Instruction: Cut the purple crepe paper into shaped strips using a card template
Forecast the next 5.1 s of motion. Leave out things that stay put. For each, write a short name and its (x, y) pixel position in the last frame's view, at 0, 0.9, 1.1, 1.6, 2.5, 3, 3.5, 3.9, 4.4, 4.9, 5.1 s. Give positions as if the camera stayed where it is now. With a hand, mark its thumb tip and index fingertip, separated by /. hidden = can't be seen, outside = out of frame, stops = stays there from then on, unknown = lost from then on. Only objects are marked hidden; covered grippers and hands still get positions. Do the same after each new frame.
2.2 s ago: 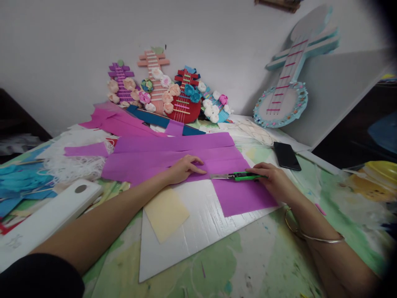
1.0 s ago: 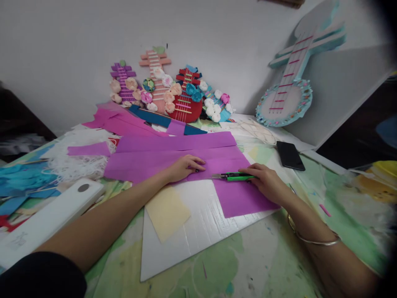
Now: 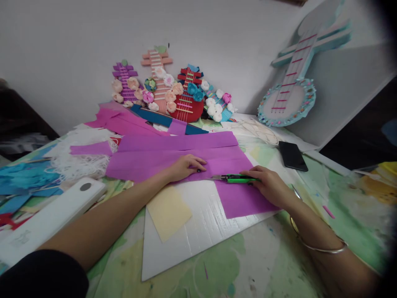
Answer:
green and black utility knife: (239, 179) (241, 182) (244, 184) (238, 181) (237, 182) (238, 183) (233, 182) (238, 184) (232, 182) (235, 184) (232, 183)
right hand: (256, 181)/(239, 174) (256, 185)/(243, 179) (259, 186)/(245, 180) (252, 184)/(240, 178) (251, 184)/(239, 179) (253, 186)/(240, 180) (248, 186)/(235, 179) (254, 187)/(241, 180) (247, 186)/(234, 179) (251, 187)/(237, 180) (247, 187)/(234, 180)

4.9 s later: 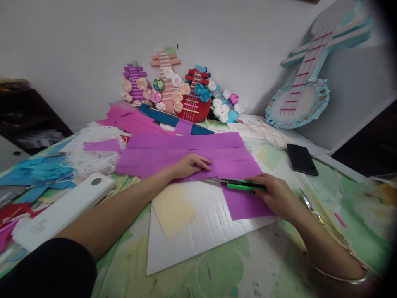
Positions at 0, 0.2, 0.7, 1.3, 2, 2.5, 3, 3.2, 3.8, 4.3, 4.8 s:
green and black utility knife: (241, 185) (237, 184) (240, 186) (234, 185) (237, 185) (234, 186) (235, 187) (234, 187) (253, 167) (263, 163) (264, 167)
left hand: (203, 169)/(212, 171) (203, 169)/(212, 170) (203, 169)/(212, 171) (200, 168)/(211, 171) (197, 171)/(205, 168) (197, 173)/(202, 173) (197, 173)/(201, 173) (197, 174)/(201, 173) (196, 181)/(210, 167) (196, 169)/(205, 166) (200, 169)/(204, 167)
right hand: (257, 189)/(243, 181) (253, 189)/(239, 182) (255, 191)/(241, 183) (251, 190)/(237, 181) (252, 189)/(238, 181) (249, 189)/(236, 182) (250, 190)/(237, 183) (250, 190)/(237, 185) (262, 178)/(256, 173) (266, 169)/(266, 179) (263, 169)/(264, 180)

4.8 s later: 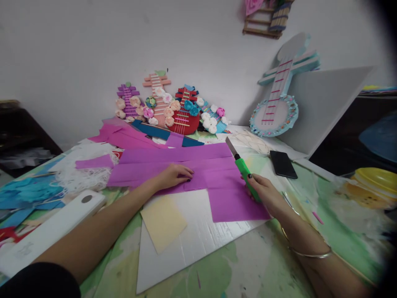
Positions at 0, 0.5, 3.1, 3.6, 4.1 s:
green and black utility knife: (246, 174) (245, 176) (258, 174) (254, 179) (256, 182)
large purple crepe paper sheet: (181, 166) (179, 165) (173, 167) (165, 169) hidden
left hand: (190, 179)/(194, 177) (193, 171)/(191, 167) (139, 138)/(138, 134) (139, 127)/(137, 124) unknown
right hand: (245, 176)/(247, 185) (245, 177)/(245, 185) (251, 170)/(250, 172) (251, 171)/(249, 169) (252, 170)/(253, 183)

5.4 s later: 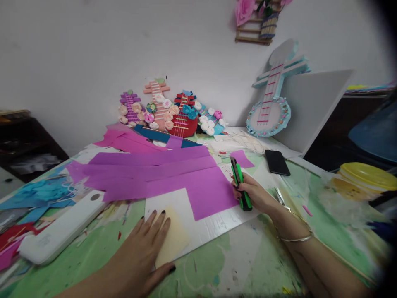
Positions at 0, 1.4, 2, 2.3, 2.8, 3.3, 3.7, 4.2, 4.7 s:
green and black utility knife: (240, 184) (240, 188) (239, 189) (240, 189) (241, 189) (240, 189) (240, 189) (240, 189) (229, 187)
pale yellow card template: (167, 236) (202, 196) (205, 202) stops
left hand: (170, 260)/(170, 223) (206, 210)/(203, 178) (206, 211)/(207, 182) stops
right hand: (237, 189)/(237, 182) (230, 190)/(235, 189) (230, 190)/(235, 189) (230, 190)/(235, 188) (231, 190)/(236, 189) (230, 190)/(235, 188) (230, 190)/(236, 188) (232, 190)/(236, 188) (221, 193)/(223, 190)

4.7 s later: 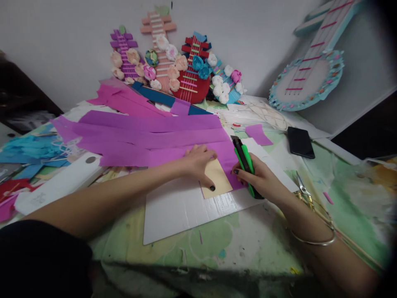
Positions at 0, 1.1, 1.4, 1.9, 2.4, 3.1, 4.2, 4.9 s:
left hand: (213, 189)/(216, 159) (196, 207)/(202, 185) (197, 207)/(203, 185) (196, 207)/(202, 182) stops

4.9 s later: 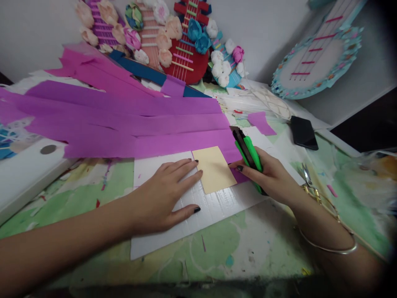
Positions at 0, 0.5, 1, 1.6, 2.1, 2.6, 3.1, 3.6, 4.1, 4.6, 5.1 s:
green and black utility knife: (249, 157) (247, 157) (248, 157) (246, 158) (253, 157) (262, 160) (322, 129) (264, 134) (263, 147) (261, 152) (260, 153)
left hand: (196, 205)/(204, 174) (205, 201)/(206, 184) (205, 200)/(214, 171) (207, 192)/(216, 173) (210, 194)/(225, 173) (211, 195)/(225, 172) (216, 197)/(225, 167) (229, 204)/(230, 169) (231, 203)/(228, 161) (231, 203)/(228, 158) (230, 203)/(227, 158)
right hand: (240, 166)/(236, 155) (239, 167)/(236, 157) (240, 166)/(236, 157) (240, 169)/(237, 160) (246, 164)/(243, 154) (256, 163)/(257, 129) (279, 132)/(269, 136) (227, 135)/(228, 132) (229, 142)/(228, 139) (228, 145)/(224, 140) (227, 146)/(223, 142)

